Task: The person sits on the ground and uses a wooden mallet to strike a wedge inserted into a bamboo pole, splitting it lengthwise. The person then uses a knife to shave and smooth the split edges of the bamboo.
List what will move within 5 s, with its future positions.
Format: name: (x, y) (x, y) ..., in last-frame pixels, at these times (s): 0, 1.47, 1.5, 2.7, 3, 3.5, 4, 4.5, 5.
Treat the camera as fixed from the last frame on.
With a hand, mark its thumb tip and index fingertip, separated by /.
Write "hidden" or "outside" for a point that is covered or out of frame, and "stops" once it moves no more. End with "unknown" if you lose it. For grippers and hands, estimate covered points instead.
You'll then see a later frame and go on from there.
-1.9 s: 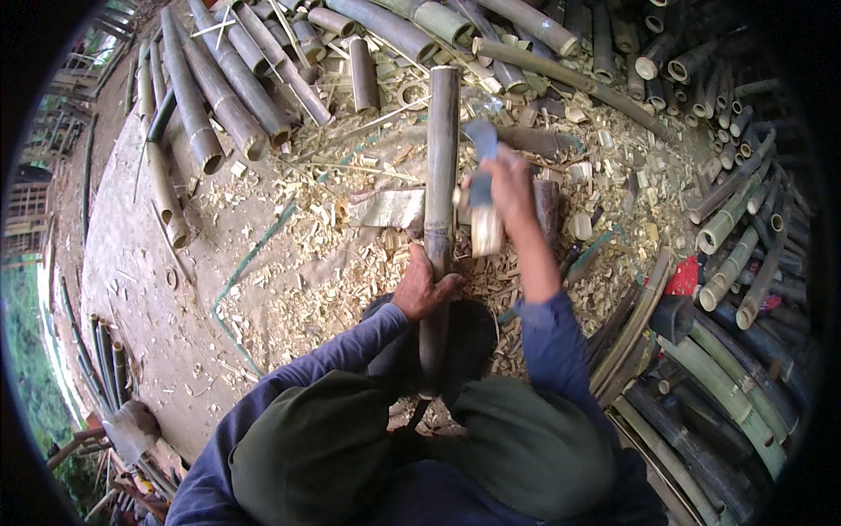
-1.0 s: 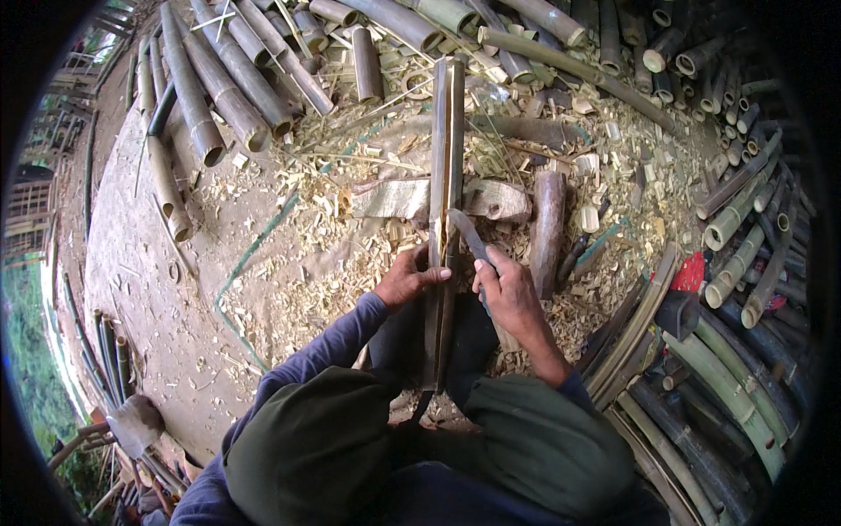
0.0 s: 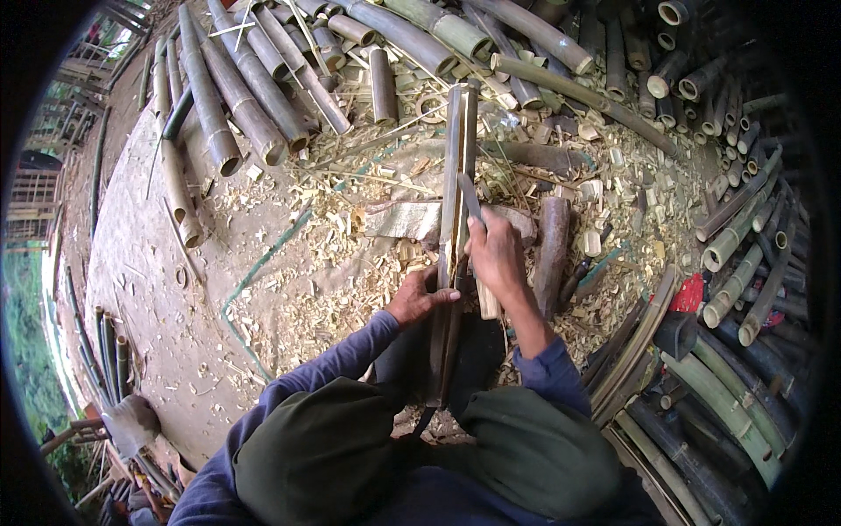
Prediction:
curved knife with wooden handle: (480, 241) (540, 284) (533, 289) (481, 307) (484, 295) (482, 236) (485, 153) (519, 203) (491, 311)
left hand: (458, 296)/(454, 273) (445, 236)/(464, 208) (445, 233)/(463, 198) (459, 303)/(446, 287) (455, 301)/(441, 287) (455, 298)/(445, 283) (456, 298)/(444, 288) (458, 300)/(446, 282) (465, 299)/(454, 270)
right hand: (474, 217)/(477, 226) (527, 289)/(526, 264) (521, 297)/(522, 270) (477, 303)/(470, 288) (477, 292)/(470, 277) (478, 226)/(471, 218) (477, 137)/(470, 144) (515, 195)/(505, 193) (482, 323)/(491, 280)

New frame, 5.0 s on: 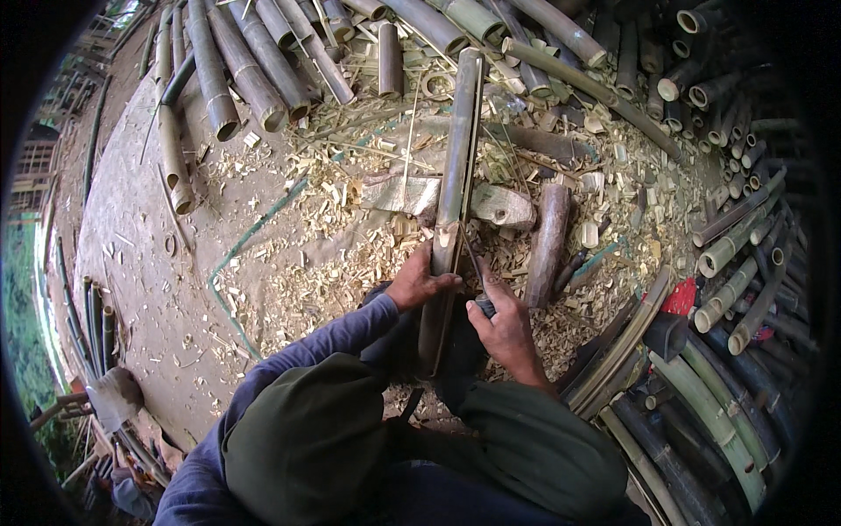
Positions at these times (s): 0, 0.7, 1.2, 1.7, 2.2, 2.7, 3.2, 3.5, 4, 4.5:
curved knife with wooden handle: (484, 292) (469, 281) (480, 248) (487, 114) (505, 251) (482, 292) (479, 274) (497, 179) (525, 157) (469, 250)
left hand: (456, 280)/(447, 249) (458, 272)/(435, 247) (458, 268)/(433, 243) (458, 270)/(433, 245) (449, 277)/(452, 255) (460, 280)/(437, 252) (454, 279)/(425, 255) (455, 285)/(423, 254) (445, 293)/(443, 259) (446, 290)/(445, 265)
right hand: (473, 304)/(485, 260) (458, 284)/(476, 246) (465, 253)/(475, 228) (474, 112)/(484, 95) (493, 252)/(491, 252) (475, 287)/(471, 285) (475, 264)/(470, 266) (495, 159)/(485, 166) (519, 139)/(509, 138) (457, 254)/(466, 227)

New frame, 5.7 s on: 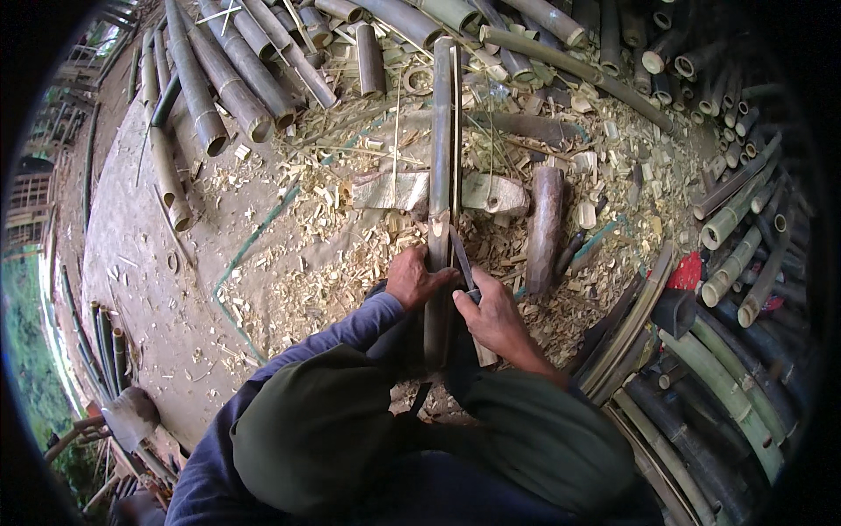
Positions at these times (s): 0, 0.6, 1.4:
curved knife with wooden handle: (472, 292) (487, 283) (473, 285)
right hand: (460, 294)/(469, 281) (473, 276)/(480, 272) (459, 278)/(466, 272)

